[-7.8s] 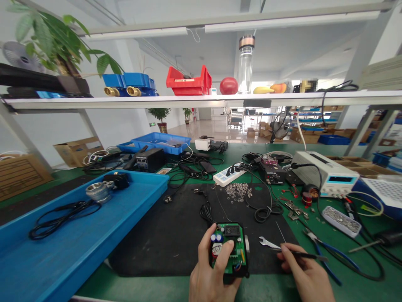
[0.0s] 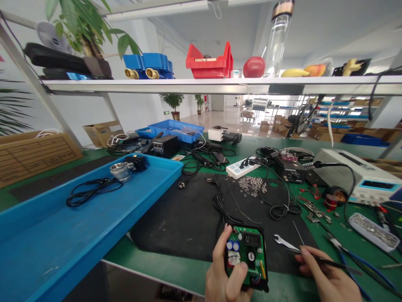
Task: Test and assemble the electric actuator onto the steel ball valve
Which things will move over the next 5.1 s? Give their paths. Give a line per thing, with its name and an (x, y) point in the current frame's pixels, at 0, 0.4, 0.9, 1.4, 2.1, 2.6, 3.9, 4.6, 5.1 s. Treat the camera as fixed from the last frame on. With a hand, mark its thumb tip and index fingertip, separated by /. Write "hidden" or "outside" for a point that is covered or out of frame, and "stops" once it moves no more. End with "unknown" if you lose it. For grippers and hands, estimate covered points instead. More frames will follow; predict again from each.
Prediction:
left hand: (239, 267)/(242, 274) (237, 268)/(243, 273) (238, 266)/(249, 261) (243, 262)/(252, 250) (244, 261)/(252, 249) (238, 267)/(248, 261) (241, 264)/(249, 254) (242, 261)/(237, 257) (243, 262)/(237, 257)

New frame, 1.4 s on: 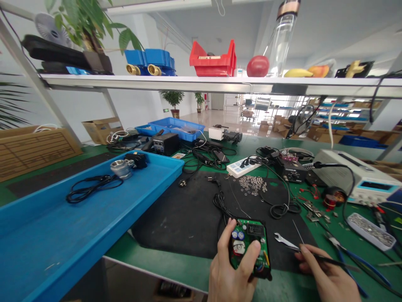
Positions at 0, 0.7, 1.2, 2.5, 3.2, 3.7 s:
left hand: (245, 259)/(255, 247) (246, 258)/(255, 247) (240, 264)/(250, 258) (243, 261)/(251, 252) (244, 258)/(241, 254) (245, 259)/(240, 253)

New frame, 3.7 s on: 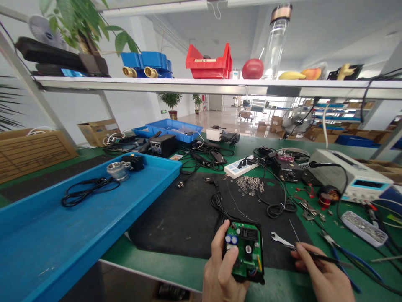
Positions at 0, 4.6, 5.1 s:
black actuator with green circuit board and steel ball valve: (244, 251) (247, 213) (246, 200)
black tweezers: (320, 258) hidden (271, 186)
black power plug with cord: (210, 181) (233, 165) (235, 166)
left hand: (242, 258)/(236, 253) (245, 224)/(243, 212) (243, 185)/(240, 190)
right hand: (300, 247)/(298, 247) (232, 168)/(236, 165) (261, 190)/(262, 192)

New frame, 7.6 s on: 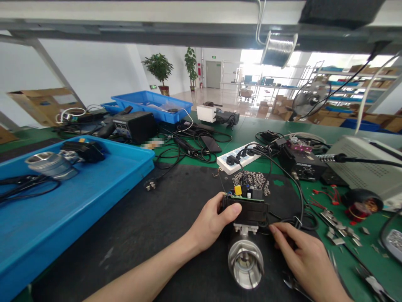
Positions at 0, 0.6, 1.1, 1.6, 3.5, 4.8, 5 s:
black actuator with green circuit board and steel ball valve: (246, 226) (245, 226) (246, 227) (246, 234) (262, 264) (261, 263) (251, 246)
left hand: (241, 204)/(238, 205) (240, 205)/(237, 206) (240, 205)/(237, 207) (244, 215)/(242, 204) outside/(250, 239) outside/(250, 239) (258, 268)/(244, 223)

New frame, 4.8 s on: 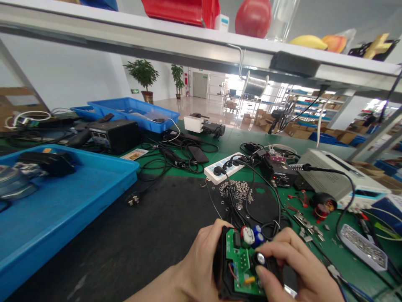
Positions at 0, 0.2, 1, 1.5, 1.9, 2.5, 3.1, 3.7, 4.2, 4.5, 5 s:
black actuator with green circuit board and steel ball valve: (246, 263) (237, 250) stops
left hand: outside/(236, 244) (243, 267)/(231, 230) (238, 250)/(229, 225) (239, 249)/(230, 225) (240, 250)/(230, 225) (240, 251)/(232, 225) (241, 255)/(231, 227) stops

